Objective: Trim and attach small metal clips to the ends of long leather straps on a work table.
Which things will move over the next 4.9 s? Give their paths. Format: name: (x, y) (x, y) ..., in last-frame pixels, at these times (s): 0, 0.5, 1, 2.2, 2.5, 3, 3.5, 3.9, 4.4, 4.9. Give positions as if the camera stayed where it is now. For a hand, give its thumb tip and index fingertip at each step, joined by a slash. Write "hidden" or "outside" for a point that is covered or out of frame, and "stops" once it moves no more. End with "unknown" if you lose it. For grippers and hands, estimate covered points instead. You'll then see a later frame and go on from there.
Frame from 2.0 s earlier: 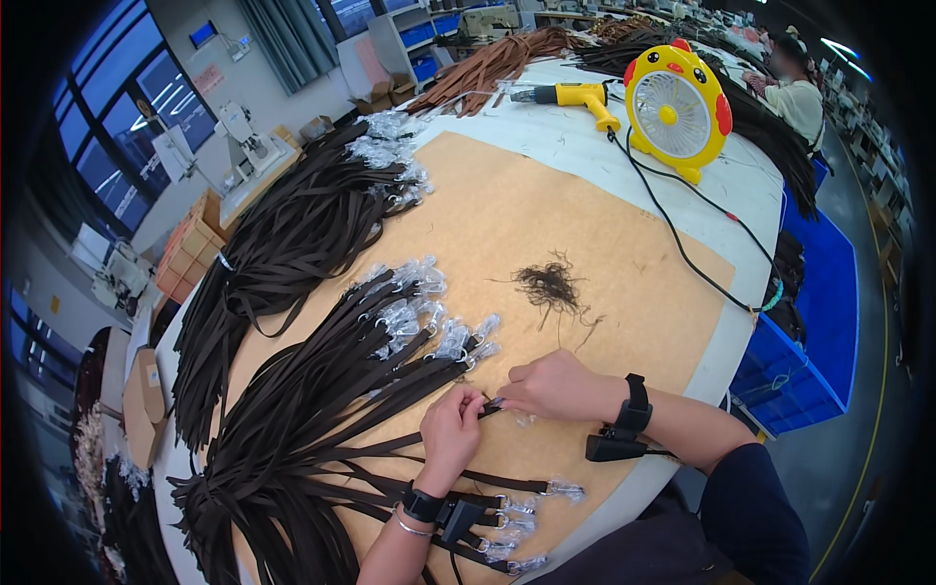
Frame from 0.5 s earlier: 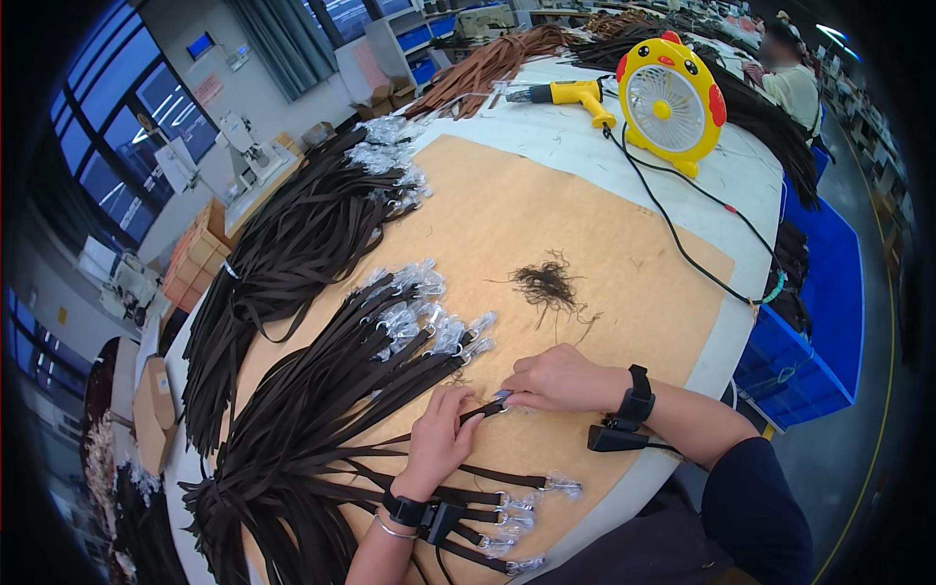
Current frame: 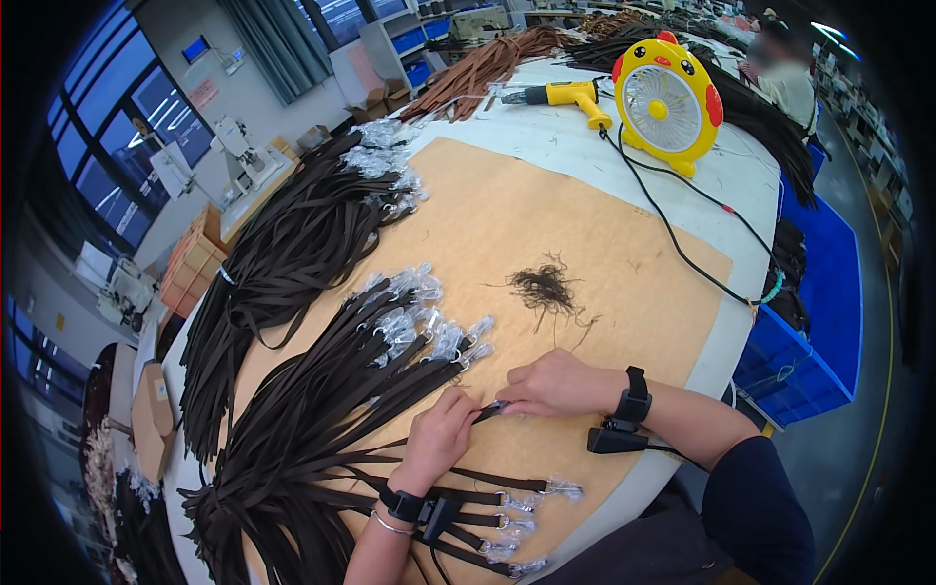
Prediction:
small metal thread snips: (499, 405) (494, 409) (492, 408) (515, 386) (510, 409) (501, 420) (516, 383) (461, 402) (449, 357) (487, 361)
left hand: (475, 414)/(477, 408) (475, 408)/(474, 404) (474, 409)/(472, 404) (472, 438)/(470, 427) (476, 422)/(479, 409) (479, 418)/(476, 415) (471, 425)/(468, 421) (442, 438)/(447, 427) (404, 347)/(403, 337) (432, 391)/(426, 385)
right hand: (509, 415)/(508, 400) (508, 414)/(505, 404) (505, 414)/(506, 406) (511, 405)/(513, 386) (516, 423)/(508, 409) (514, 426)/(511, 417) (511, 403)/(508, 392) (460, 404)/(459, 409) (458, 360)/(453, 349) (484, 366)/(483, 360)

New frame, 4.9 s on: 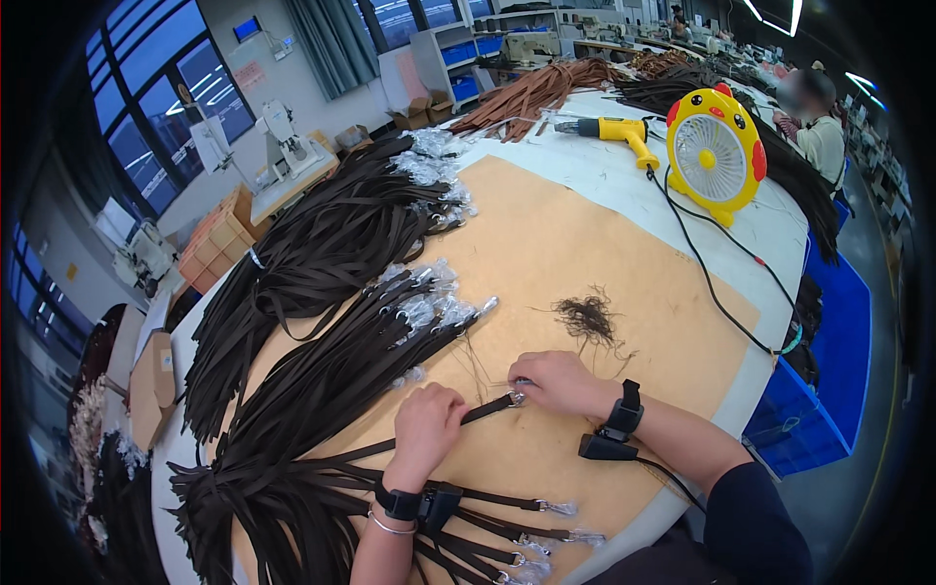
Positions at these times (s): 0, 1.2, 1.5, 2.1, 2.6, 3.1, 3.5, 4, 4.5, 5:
small metal thread snips: (519, 383) (517, 398) (515, 415) (512, 419) (509, 412) (512, 410) (513, 418) (511, 417) (506, 420) (529, 416)
dark leather strap with clip: (383, 446) (413, 452) (411, 452) (414, 452) (413, 453) (412, 453) (412, 452) (414, 450) (414, 451) (401, 454)
left hand: (461, 407)/(456, 400) (505, 424)/(503, 419) (496, 420)/(494, 420) (495, 417)/(492, 418) (490, 420)/(493, 409) (500, 424)/(498, 415) (497, 421)/(494, 417) (496, 417)/(493, 415) (492, 413)/(492, 412) (465, 389)/(470, 380)
right hand: (516, 387)/(515, 382) (505, 410)/(508, 401) (526, 421)/(527, 407) (521, 431)/(532, 422) (517, 418)/(519, 413) (522, 415)/(522, 408) (527, 425)/(533, 419) (524, 426)/(532, 421) (518, 428)/(526, 420) (524, 429)/(532, 414)

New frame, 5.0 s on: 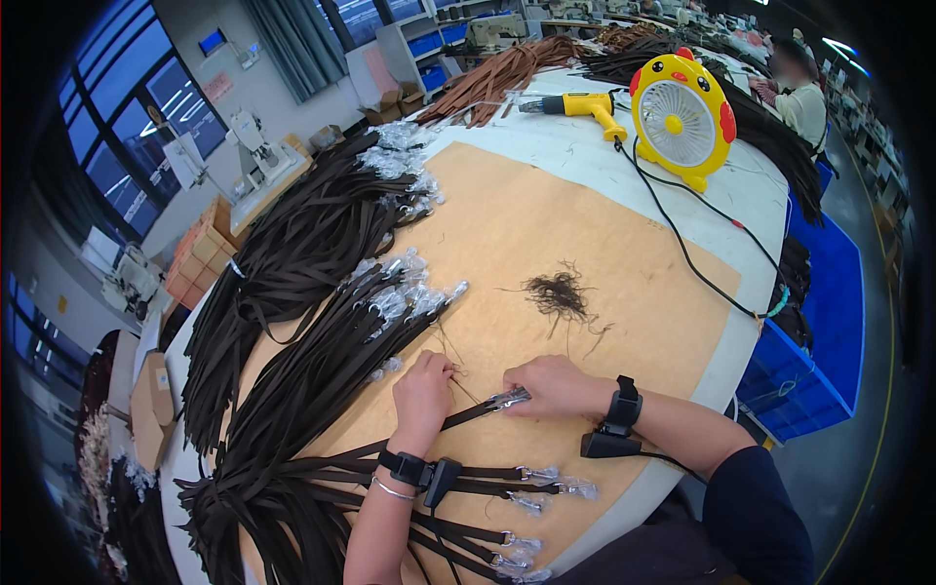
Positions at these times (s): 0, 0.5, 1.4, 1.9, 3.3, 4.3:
small metal thread snips: (510, 396) (499, 383) (501, 393) (508, 397) (490, 417) (525, 340)
dark leather strap with clip: (386, 443) (391, 435) (367, 444) (397, 437) (402, 436) (388, 442)
left hand: (446, 374)/(450, 364) (479, 405)/(476, 397) (471, 390)/(474, 417) (480, 408)/(477, 409) (470, 405)/(470, 414) (485, 374)/(487, 354)
right hand: (506, 410)/(514, 394) (496, 397)/(504, 400) (508, 399)/(511, 387) (511, 414)/(511, 396) (500, 422)/(500, 412) (514, 349)/(514, 347)

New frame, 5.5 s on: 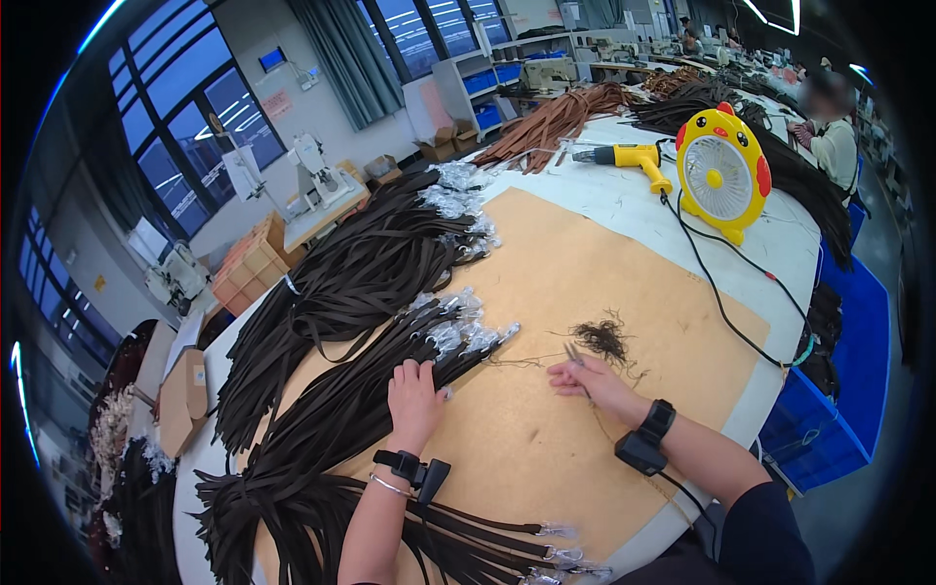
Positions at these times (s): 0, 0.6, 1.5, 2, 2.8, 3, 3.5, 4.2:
small metal thread snips: (576, 358) (579, 372) (555, 404) (566, 415) (564, 424) hidden hidden hidden
dark leather strap with clip: hidden (457, 469) (415, 462) (425, 458) (425, 462) (425, 464) (429, 470) (432, 470)
small bunch of dark straps with clips: (383, 414) (385, 442) (418, 453) (425, 430) stops
left hand: (438, 393)/(429, 370) (472, 435)/(473, 401) (493, 433)/(492, 410) (503, 423)/(494, 414) (513, 421)/(505, 413) (497, 415)/(492, 408) (517, 437)/(506, 410) (523, 439)/(509, 406)
right hand: (561, 370)/(548, 382) (574, 377)/(564, 392) (551, 414)/(547, 400) (559, 424)/(561, 414) (570, 424)/(573, 419) (573, 432)/(574, 427) (547, 407)/(561, 400) (531, 411)/(544, 401)

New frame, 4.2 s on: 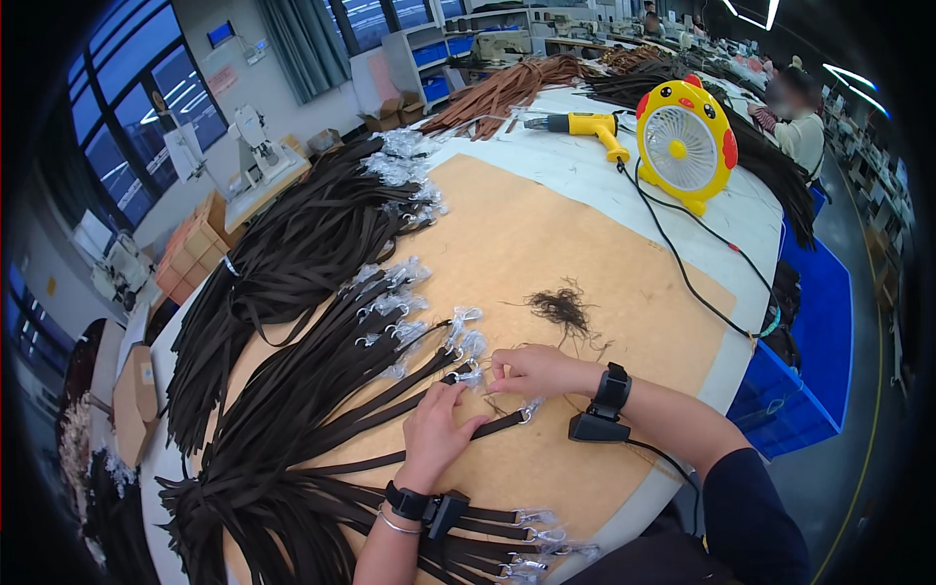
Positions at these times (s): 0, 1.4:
left hand: (483, 419)/(465, 385) (493, 421)/(496, 414)
right hand: (489, 388)/(501, 377) (525, 425)/(529, 410)

